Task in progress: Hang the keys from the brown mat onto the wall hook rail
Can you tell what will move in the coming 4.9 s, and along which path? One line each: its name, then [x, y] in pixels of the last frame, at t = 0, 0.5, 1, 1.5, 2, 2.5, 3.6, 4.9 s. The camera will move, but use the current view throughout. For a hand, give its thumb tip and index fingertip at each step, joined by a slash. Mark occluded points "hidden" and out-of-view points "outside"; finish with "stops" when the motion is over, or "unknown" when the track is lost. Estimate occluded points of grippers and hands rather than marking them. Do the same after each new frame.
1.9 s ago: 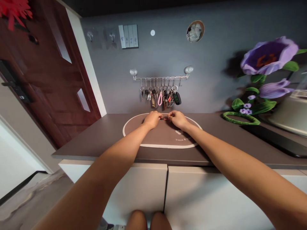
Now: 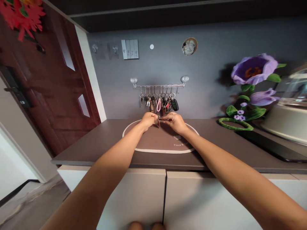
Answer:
keys with red tag: [159, 121] [161, 117] [165, 118] [169, 112] [181, 100] [180, 98] stops
left hand: [158, 118]/[158, 119] [159, 113]/[159, 113] [165, 114]/[162, 114] [163, 113]/[162, 116] [164, 122]/[163, 125] [164, 122]/[163, 126] [154, 132]/[144, 104] [149, 92]/[150, 97]
right hand: [164, 121]/[162, 119] [163, 118]/[161, 117] [166, 114]/[166, 116] [173, 108]/[172, 111] [183, 95]/[183, 96] [180, 95]/[180, 94] [176, 125]/[187, 102] [177, 94]/[175, 98]

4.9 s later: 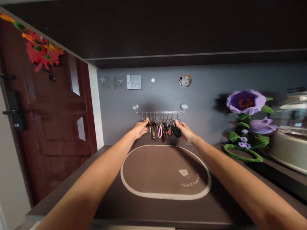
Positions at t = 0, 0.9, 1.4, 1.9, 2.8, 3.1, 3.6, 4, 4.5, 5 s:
key bunch with brown fob: [153, 132] [155, 131] [158, 124] [150, 139] [151, 163] stops
keys with pink strap: [160, 131] [159, 130] [160, 120] [154, 148] [141, 163] stops
black car key fob: [177, 131] [171, 131] [171, 119] [166, 137] [184, 156] stops
right hand: [177, 121]/[175, 124] [175, 121]/[167, 125] [174, 114]/[168, 113] [167, 126]/[160, 131] [164, 151]/[163, 149] [170, 125]/[172, 147] [172, 146]/[172, 169] [153, 134]/[150, 145] [143, 139]/[142, 140] [142, 154]/[139, 154]

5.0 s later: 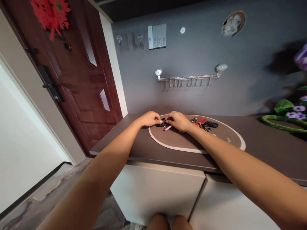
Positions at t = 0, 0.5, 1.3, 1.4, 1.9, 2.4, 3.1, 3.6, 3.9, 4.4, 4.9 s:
small black-headed key set: [162, 121] [164, 121] [163, 113] [163, 113] [163, 112] [167, 101] [165, 89] [165, 94] stops
left hand: [162, 122]/[159, 124] [161, 124]/[161, 125] [162, 110]/[160, 112] [162, 109]/[160, 111] [163, 108]/[162, 110] [157, 107]/[157, 111] [159, 111]/[161, 114] [159, 112]/[160, 114] [159, 112]/[160, 114] [160, 114]/[162, 115] [162, 122]/[164, 120]
right hand: [168, 121]/[165, 121] [167, 121]/[166, 123] [166, 114]/[164, 113] [166, 113]/[164, 113] [166, 110]/[165, 112] [170, 97]/[169, 99] [168, 86]/[167, 87] [168, 90]/[166, 90] [168, 92]/[167, 92] [169, 100]/[168, 98] [171, 117]/[168, 116]

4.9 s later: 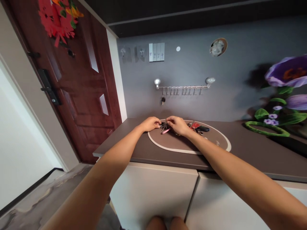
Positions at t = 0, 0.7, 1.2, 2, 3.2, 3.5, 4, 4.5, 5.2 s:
silver key on ring: hidden [162, 125] [163, 122] [164, 120] [169, 114] [169, 102] [167, 98] [167, 100] [167, 101]
left hand: [160, 126]/[162, 125] [160, 124]/[160, 126] [161, 119]/[161, 120] [163, 115]/[161, 116] [160, 119]/[161, 121] stops
right hand: [168, 122]/[166, 121] [166, 125]/[164, 125] [166, 125]/[164, 124] [165, 119]/[164, 120] [170, 110]/[171, 112] [171, 99]/[172, 100] [169, 94]/[170, 95] [169, 98]/[169, 98] [169, 104]/[169, 103]

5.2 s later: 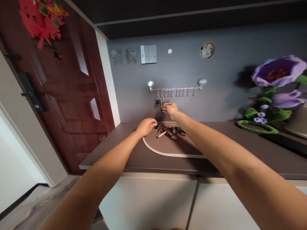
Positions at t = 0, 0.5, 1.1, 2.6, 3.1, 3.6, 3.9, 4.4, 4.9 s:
key bunch with brown fob: [172, 135] [172, 135] hidden [158, 120] [160, 120] [165, 118] [165, 119] [162, 124] [160, 124]
left hand: [156, 124]/[157, 125] [157, 126]/[158, 126] [158, 132]/[157, 134] [152, 110]/[152, 114] [151, 110]/[152, 114] [158, 115]/[158, 120] [161, 120]/[160, 123] [162, 118]/[161, 119] [158, 114]/[158, 115]
right hand: [164, 106]/[164, 105] [163, 115]/[162, 113] [166, 124]/[163, 122] [157, 122]/[159, 120] [162, 116]/[161, 117] [168, 111]/[166, 114] [167, 112]/[165, 114] [164, 114]/[161, 116] [163, 115]/[162, 116]

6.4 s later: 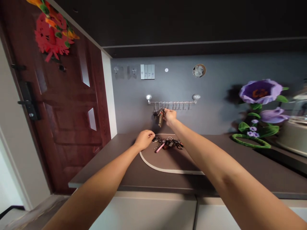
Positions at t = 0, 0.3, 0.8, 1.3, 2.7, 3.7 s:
left hand: [153, 135]/[155, 138] [152, 135]/[154, 138] [152, 136]/[153, 137] [152, 138]/[155, 137] [152, 134]/[155, 136] [157, 130]/[155, 133]
right hand: [165, 109]/[164, 110] [164, 111]/[164, 112] [165, 117]/[164, 116] [165, 127]/[164, 125] [162, 140]/[159, 139] [160, 134]/[158, 134]

